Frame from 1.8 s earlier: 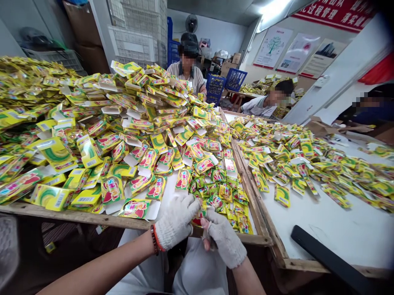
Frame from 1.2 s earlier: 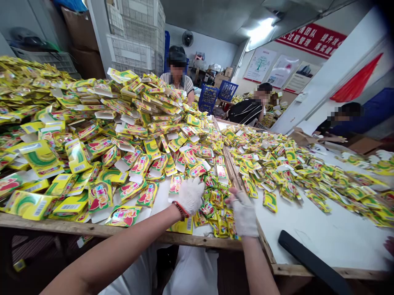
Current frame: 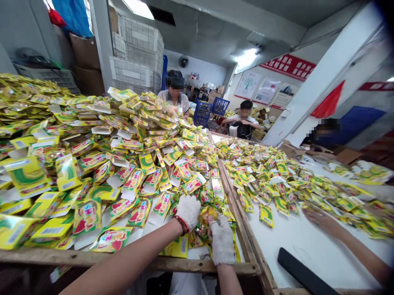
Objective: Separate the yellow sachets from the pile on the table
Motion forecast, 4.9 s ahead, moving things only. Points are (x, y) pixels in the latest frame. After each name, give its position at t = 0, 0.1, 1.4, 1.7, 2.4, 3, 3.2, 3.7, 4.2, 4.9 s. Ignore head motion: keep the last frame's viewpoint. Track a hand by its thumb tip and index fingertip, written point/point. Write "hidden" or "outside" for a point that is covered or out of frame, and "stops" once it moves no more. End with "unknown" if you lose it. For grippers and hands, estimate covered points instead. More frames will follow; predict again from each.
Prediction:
yellow printed carton: (176, 246) (176, 246) (180, 233) (189, 258) (181, 229) (186, 233) (190, 236) (188, 236) (246, 204) hidden
bunch of yellow sachets: (209, 216) (209, 216) hidden (194, 232) (208, 227) (201, 232) hidden hidden hidden hidden
left hand: (199, 212)/(198, 208) (198, 214)/(199, 209) (176, 234)/(180, 228) (185, 251)/(188, 246) (168, 238)/(182, 213) (171, 239)/(187, 219) (173, 241)/(190, 223) (173, 243)/(190, 222) (189, 218)/(188, 211) (188, 213)/(183, 208)

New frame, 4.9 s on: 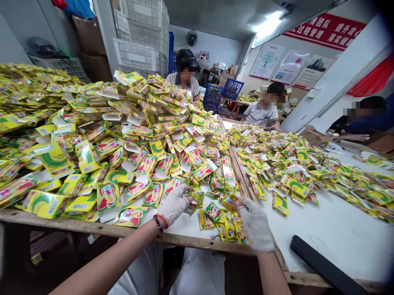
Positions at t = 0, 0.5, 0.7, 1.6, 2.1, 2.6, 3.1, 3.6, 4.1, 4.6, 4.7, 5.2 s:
yellow printed carton: (174, 186) (174, 186) (174, 186) (174, 186) (180, 197) (187, 209) (190, 216) (195, 227) (247, 195) hidden hidden hidden
bunch of yellow sachets: (230, 202) (202, 213) (203, 212) (209, 214) (213, 215) (211, 209) (207, 217) hidden hidden hidden hidden hidden
bunch of yellow sachets: hidden hidden hidden hidden hidden hidden hidden hidden hidden hidden (234, 211) (206, 217)
left hand: (198, 198)/(193, 193) (197, 205)/(192, 209) (198, 202)/(194, 208) (177, 200)/(181, 200) unknown
right hand: (235, 202)/(231, 201) (207, 205)/(206, 211) (209, 207)/(206, 212) unknown

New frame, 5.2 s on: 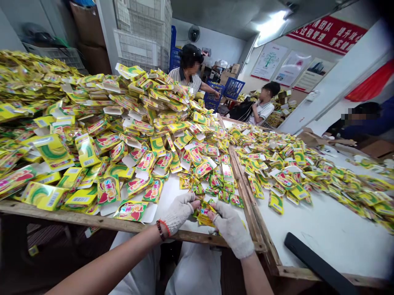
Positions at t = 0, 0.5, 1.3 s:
bunch of yellow sachets: (206, 213) (211, 212) (217, 210)
left hand: (202, 204)/(201, 205) (189, 190)/(191, 188) (191, 193)/(193, 176)

